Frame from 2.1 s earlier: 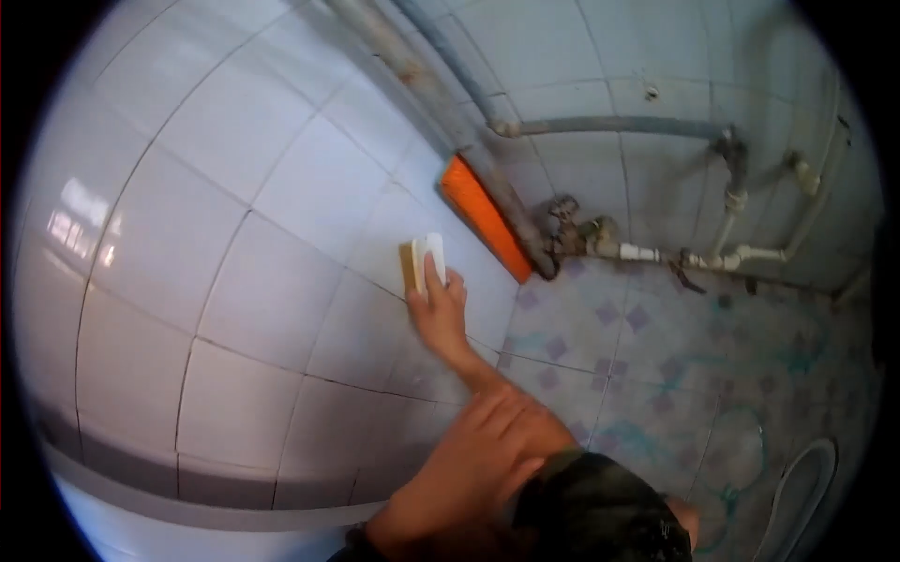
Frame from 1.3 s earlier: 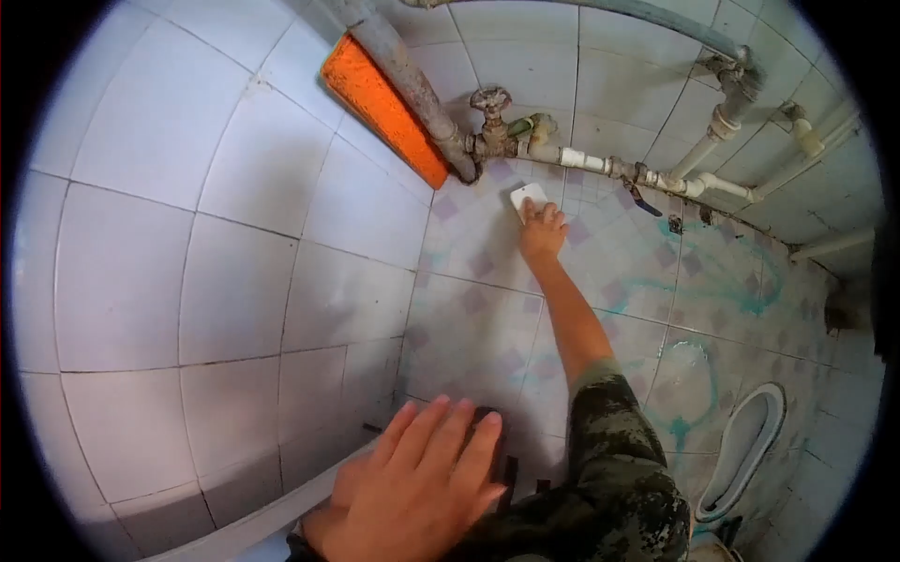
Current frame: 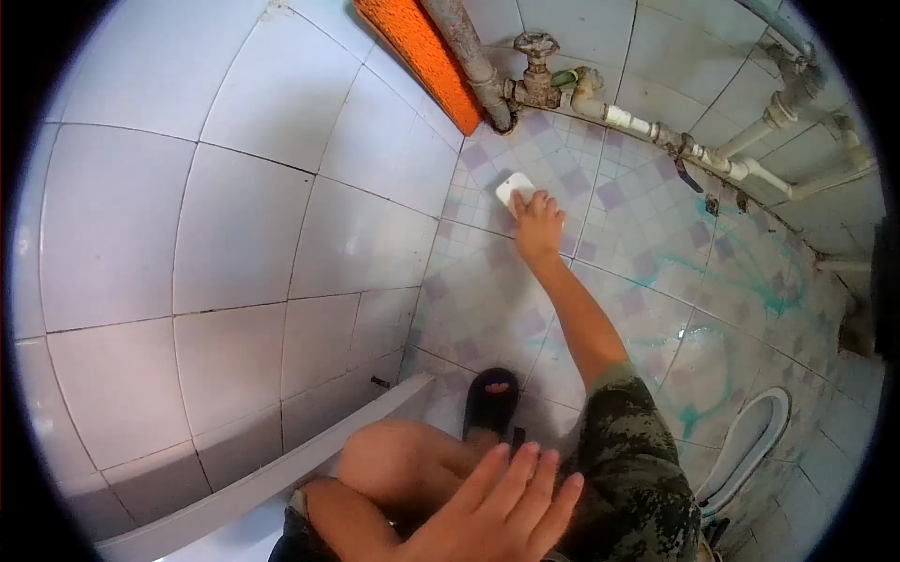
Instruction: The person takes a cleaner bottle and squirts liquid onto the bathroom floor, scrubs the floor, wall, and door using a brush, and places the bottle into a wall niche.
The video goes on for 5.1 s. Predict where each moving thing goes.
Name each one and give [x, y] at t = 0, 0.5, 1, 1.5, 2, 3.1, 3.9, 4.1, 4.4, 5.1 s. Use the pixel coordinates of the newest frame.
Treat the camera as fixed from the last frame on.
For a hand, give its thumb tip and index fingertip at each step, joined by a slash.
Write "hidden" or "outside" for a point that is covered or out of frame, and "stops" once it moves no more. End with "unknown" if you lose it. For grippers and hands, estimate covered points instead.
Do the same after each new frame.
white scrub brush with yellow bristles: [519, 195] [466, 255] [431, 307] [402, 339] [420, 250] [449, 159] [558, 211] [657, 259] [540, 266] [613, 259]
left hand: [554, 515]/[577, 474] [558, 546]/[579, 509] [555, 525]/[572, 487] [556, 510]/[581, 473] [555, 510]/[583, 462] [529, 496]/[548, 435] [554, 509]/[594, 461] [563, 532]/[600, 479] [546, 527]/[589, 481] [487, 481]/[506, 406]
right hand: [524, 217]/[519, 193] [474, 271]/[468, 250] [439, 325]/[426, 312] [401, 325]/[399, 324] [423, 235]/[414, 245] [443, 143]/[456, 146] [563, 239]/[564, 218] [646, 279]/[656, 256] [550, 289]/[542, 264] [611, 285]/[610, 258]

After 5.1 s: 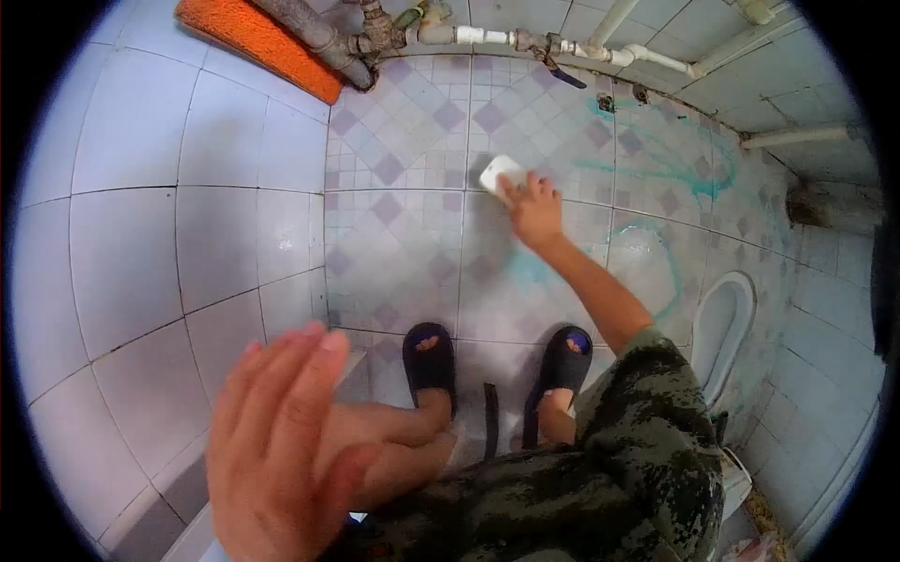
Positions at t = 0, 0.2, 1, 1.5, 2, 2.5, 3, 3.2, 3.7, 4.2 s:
white scrub brush with yellow bristles: [505, 178] [456, 303] [562, 288] [656, 210] [621, 203] [509, 285] [720, 271] [691, 333] [688, 338] [679, 347]
left hand: [356, 443]/[333, 346] [370, 451]/[341, 344] [471, 474]/[463, 395] [445, 445]/[464, 365] [463, 429]/[486, 352] [501, 450]/[535, 375] [500, 421]/[512, 344] [464, 409]/[484, 332] [509, 381]/[517, 316] [546, 379]/[568, 328]
right hand: [511, 205]/[501, 178] [469, 316]/[447, 304] [574, 312]/[557, 292] [639, 224]/[655, 205] [613, 227]/[622, 203] [525, 298]/[511, 280] [721, 299]/[718, 268] [684, 362]/[683, 335] [670, 350]/[691, 334] [659, 361]/[678, 345]

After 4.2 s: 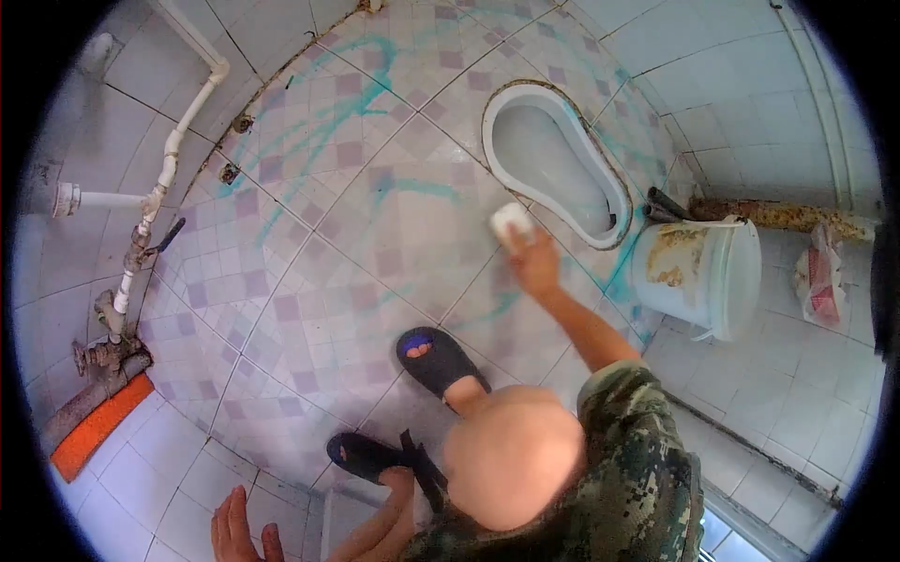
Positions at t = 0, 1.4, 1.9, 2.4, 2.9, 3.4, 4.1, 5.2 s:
white scrub brush with yellow bristles: [515, 226] [443, 323] [318, 288] [328, 249] [339, 135] [228, 164] [224, 166] [244, 199]
left hand: [269, 524]/[244, 490] [300, 529]/[269, 492] [293, 518]/[258, 477] [318, 511]/[291, 476] [305, 512]/[276, 481] [310, 510]/[282, 481] [308, 503]/[281, 474] unknown
right hand: [513, 258]/[509, 227] [472, 326]/[442, 327] [345, 296]/[320, 289] [351, 269]/[330, 250] [343, 168]/[335, 138] [242, 186]/[229, 161] [235, 189]/[226, 168] [258, 219]/[244, 199]

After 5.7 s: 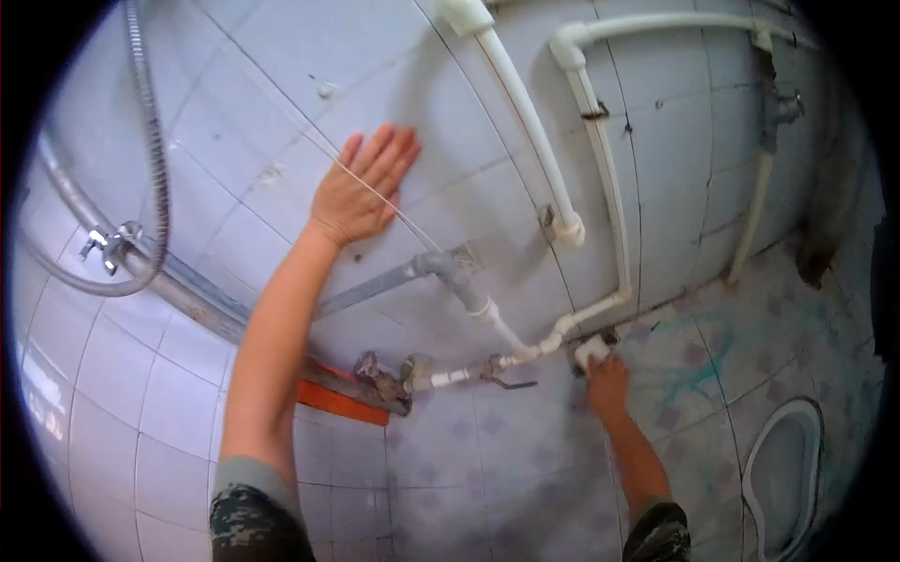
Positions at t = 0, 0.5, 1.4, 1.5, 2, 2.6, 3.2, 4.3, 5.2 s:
white scrub brush with yellow bristles: [593, 355] [613, 337] [665, 319] [636, 328] [696, 355] [566, 370] [569, 396] [569, 340] [595, 331]
right hand: [592, 374]/[594, 355] [611, 356]/[615, 336] [661, 333]/[668, 315] [635, 348]/[638, 329] [684, 376]/[697, 354] [566, 388]/[566, 371] [577, 412]/[577, 391] [560, 333]/[569, 336] [583, 324]/[606, 326]

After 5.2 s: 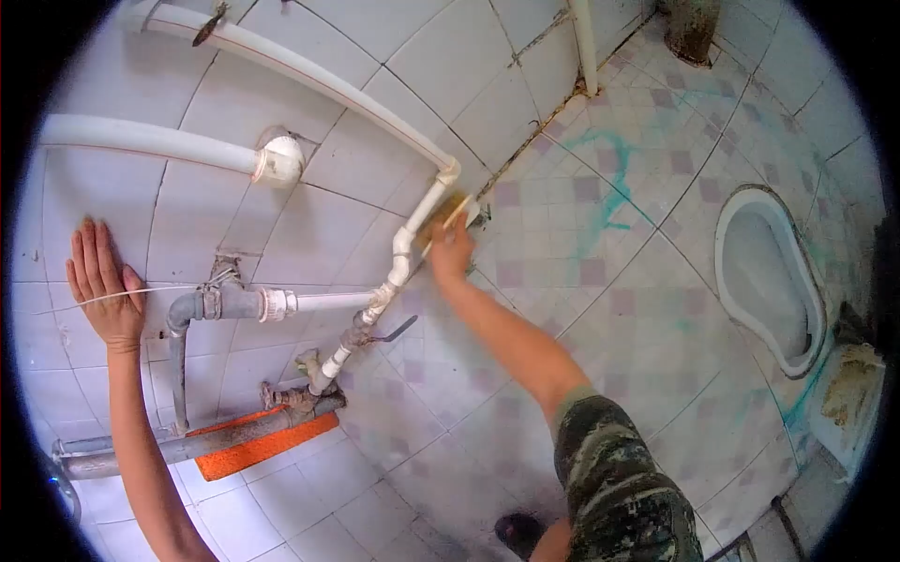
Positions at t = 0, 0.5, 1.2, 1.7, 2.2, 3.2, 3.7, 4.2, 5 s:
white scrub brush with yellow bristles: [451, 222] [454, 70] [452, 126] [452, 110] [445, 231] [443, 416] [403, 347] [366, 445] [412, 500]
right hand: [431, 224]/[462, 210] [445, 106]/[475, 60] [472, 153]/[445, 127] [454, 146]/[448, 108] [432, 239]/[455, 220] [466, 423]/[440, 414] [422, 368]/[401, 344] [383, 448]/[363, 442] [424, 501]/[410, 499]

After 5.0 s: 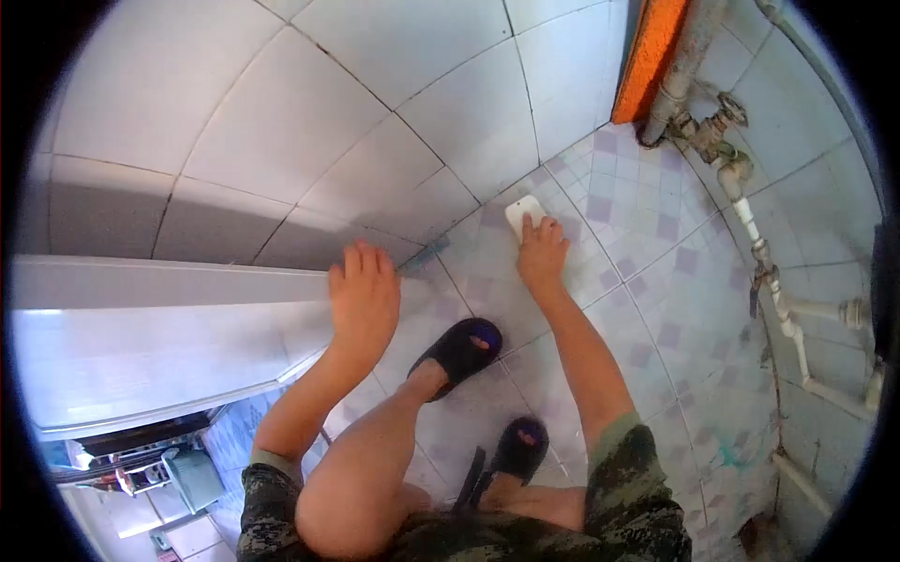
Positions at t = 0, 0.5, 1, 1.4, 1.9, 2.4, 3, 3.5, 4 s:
white scrub brush with yellow bristles: [527, 219] [464, 293] [431, 312] [434, 316] [425, 304] [439, 319] [438, 319] [380, 333] [346, 350]
left hand: [391, 282]/[376, 253] [322, 319]/[311, 304] [324, 317]/[312, 326] [324, 320]/[313, 327] [322, 315]/[310, 323] [324, 310]/[312, 322] [328, 292]/[316, 294] [376, 425]/[368, 424] [385, 487]/[391, 484]
right hand: [529, 239]/[529, 216] [460, 309]/[467, 281] [436, 325]/[438, 297] [431, 335]/[434, 308] [424, 322]/[428, 301] [432, 330]/[439, 307] [434, 341]/[445, 304] [398, 345]/[372, 344] [368, 349]/[345, 345]

